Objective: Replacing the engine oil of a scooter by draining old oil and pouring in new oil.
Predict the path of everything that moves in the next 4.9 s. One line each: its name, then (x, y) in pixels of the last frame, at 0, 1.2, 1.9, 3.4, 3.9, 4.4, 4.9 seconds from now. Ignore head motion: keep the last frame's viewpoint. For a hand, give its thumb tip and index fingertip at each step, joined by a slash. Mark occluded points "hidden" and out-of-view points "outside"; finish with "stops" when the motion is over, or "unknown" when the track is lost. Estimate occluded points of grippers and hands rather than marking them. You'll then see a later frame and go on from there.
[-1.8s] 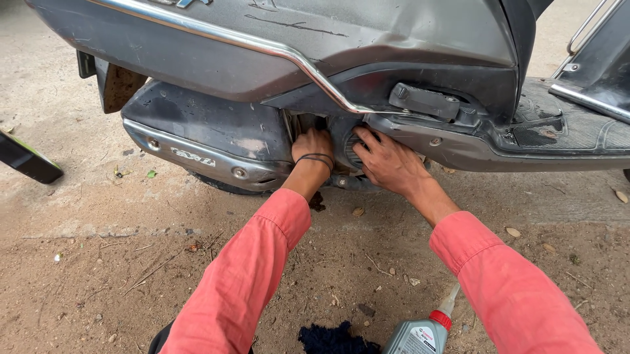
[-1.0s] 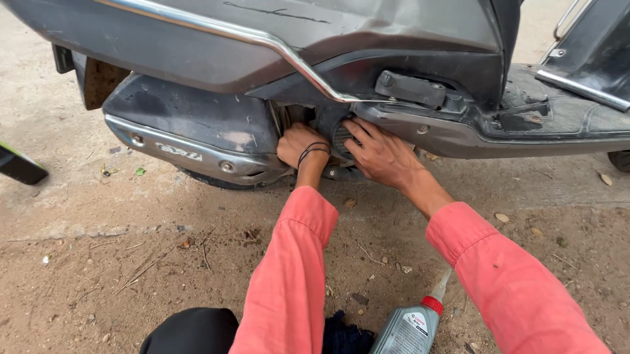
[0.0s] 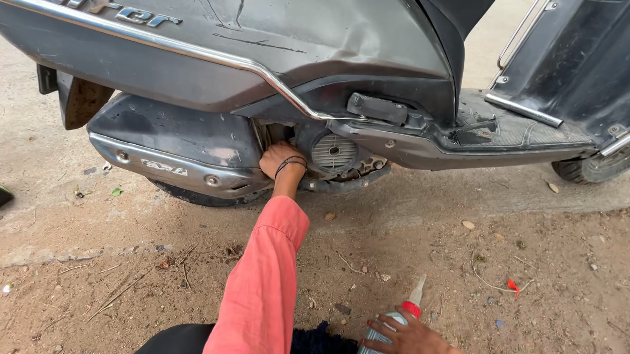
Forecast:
grey Castrol oil bottle with red nozzle cap: (386, 337) (335, 138) (345, 151) (312, 152) (297, 155) (289, 151) (278, 151)
left hand: (288, 147)/(285, 152) (245, 153)/(243, 140) stops
right hand: (393, 351)/(363, 339) (322, 180)/(325, 140) (327, 192)/(325, 154) (295, 187)/(302, 146) (288, 189)/(298, 136) (289, 186)/(295, 120) (281, 184)/(292, 114)

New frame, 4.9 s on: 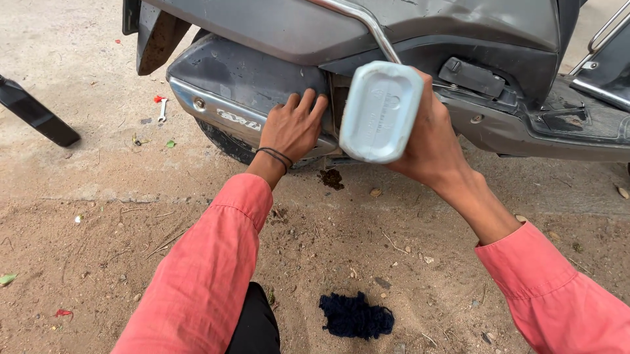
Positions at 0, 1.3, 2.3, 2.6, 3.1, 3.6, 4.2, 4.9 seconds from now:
grey Castrol oil bottle with red nozzle cap: (380, 112) (407, 106) (392, 114) (394, 114) (409, 107) (409, 105) (392, 123) (415, 114)
right hand: (362, 150)/(400, 73) (372, 150)/(403, 89) (367, 151)/(405, 83) (364, 150)/(407, 84) (372, 149)/(401, 98) (369, 151)/(401, 94) (365, 159)/(411, 84) (383, 160)/(408, 105)

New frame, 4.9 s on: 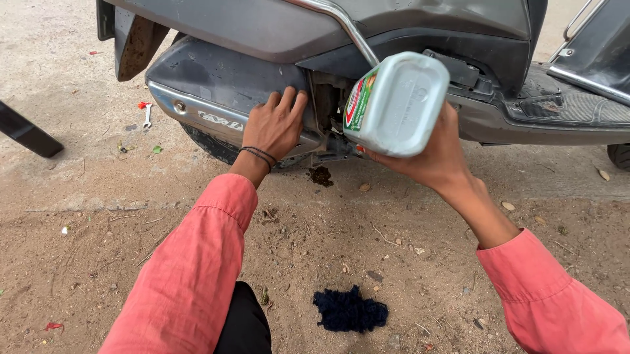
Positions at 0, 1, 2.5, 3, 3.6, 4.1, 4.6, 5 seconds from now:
grey Castrol oil bottle with red nozzle cap: (394, 105) (424, 120) (502, 179) (383, 226) (352, 239) (373, 232) (363, 228) (473, 171)
right hand: (366, 152)/(387, 97) (389, 163)/(417, 112) (457, 189)/(490, 175) (365, 245)/(408, 218) (341, 249)/(373, 229) (355, 247)/(395, 227) (356, 242)/(384, 213) (419, 198)/(431, 173)

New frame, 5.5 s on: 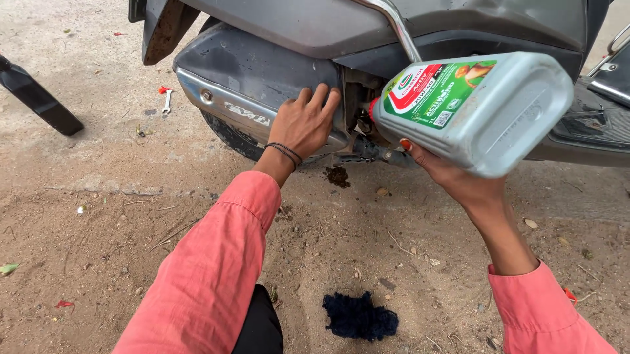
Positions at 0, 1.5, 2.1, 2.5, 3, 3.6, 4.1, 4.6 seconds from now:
grey Castrol oil bottle with red nozzle cap: (468, 108) (452, 114) (467, 101) (457, 111) (436, 145) (441, 124) (444, 123) (469, 109)
right hand: (407, 149)/(428, 113) (405, 148)/(429, 110) (412, 145)/(442, 103) (411, 151)/(442, 109) (405, 164)/(434, 127) (406, 155)/(428, 120) (406, 155)/(429, 117) (415, 153)/(439, 115)

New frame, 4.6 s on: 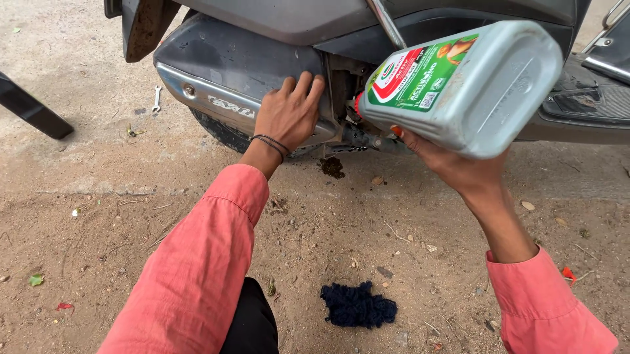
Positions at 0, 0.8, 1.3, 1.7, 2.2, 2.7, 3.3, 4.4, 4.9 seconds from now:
grey Castrol oil bottle with red nozzle cap: (455, 88) (444, 98) (507, 204) (373, 218) (346, 241) (492, 197) (490, 139) (400, 81) (67, 62)
left hand: (315, 101)/(317, 79) (314, 102)/(316, 79) (312, 101)/(314, 79) (310, 102)/(311, 78) (300, 107)/(301, 80) (286, 114)/(288, 93) (251, 101)/(250, 77) (359, 150)/(310, 53) (114, 83)/(56, 70)
right hand: (401, 138)/(424, 97) (391, 147)/(408, 106) (442, 209)/(448, 189) (362, 234)/(394, 212) (338, 257)/(366, 231) (446, 219)/(465, 193) (435, 160)/(466, 131) (375, 200)/(436, 101) unknown

